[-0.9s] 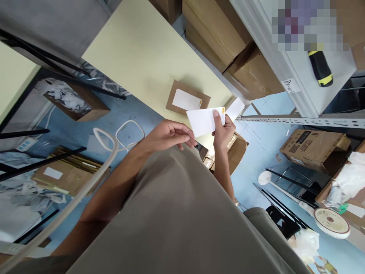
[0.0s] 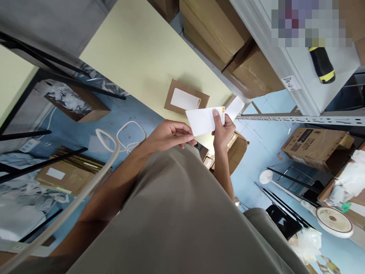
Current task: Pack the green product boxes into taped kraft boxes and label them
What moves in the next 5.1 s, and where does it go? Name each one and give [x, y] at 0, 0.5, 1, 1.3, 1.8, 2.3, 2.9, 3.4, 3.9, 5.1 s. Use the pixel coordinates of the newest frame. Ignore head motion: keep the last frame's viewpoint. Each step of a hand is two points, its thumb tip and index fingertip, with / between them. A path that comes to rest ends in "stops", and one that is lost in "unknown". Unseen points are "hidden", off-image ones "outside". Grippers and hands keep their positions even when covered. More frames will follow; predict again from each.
white label with yellow corner mark: [204, 121] [185, 122] [177, 119] [178, 116] [183, 119] [183, 100] [184, 95] [181, 111] [179, 120] [175, 124]
white label backing paper: hidden hidden hidden [175, 118] [79, 30] hidden hidden hidden hidden hidden
left hand: [198, 138]/[194, 138] [191, 131]/[187, 132] [183, 127]/[179, 128] [175, 116]/[172, 119] [73, 27]/[82, 43] unknown
right hand: [215, 110]/[211, 118] [192, 128]/[191, 129] [187, 124]/[185, 127] [183, 119]/[183, 123] [192, 116]/[191, 125] [193, 102]/[190, 111] [175, 110]/[171, 111] [198, 110]/[195, 110] [192, 116]/[190, 117] [186, 130]/[183, 133]

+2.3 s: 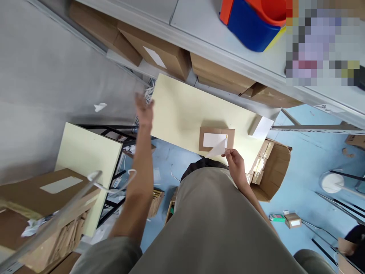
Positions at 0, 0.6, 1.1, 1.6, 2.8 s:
white label with yellow corner mark: [217, 149] [216, 142] [216, 155] [216, 163] [214, 166]
right hand: [227, 151]/[224, 155] [211, 156]/[209, 157] [231, 150]/[228, 149] [227, 156]/[225, 157] [225, 172]/[223, 175]

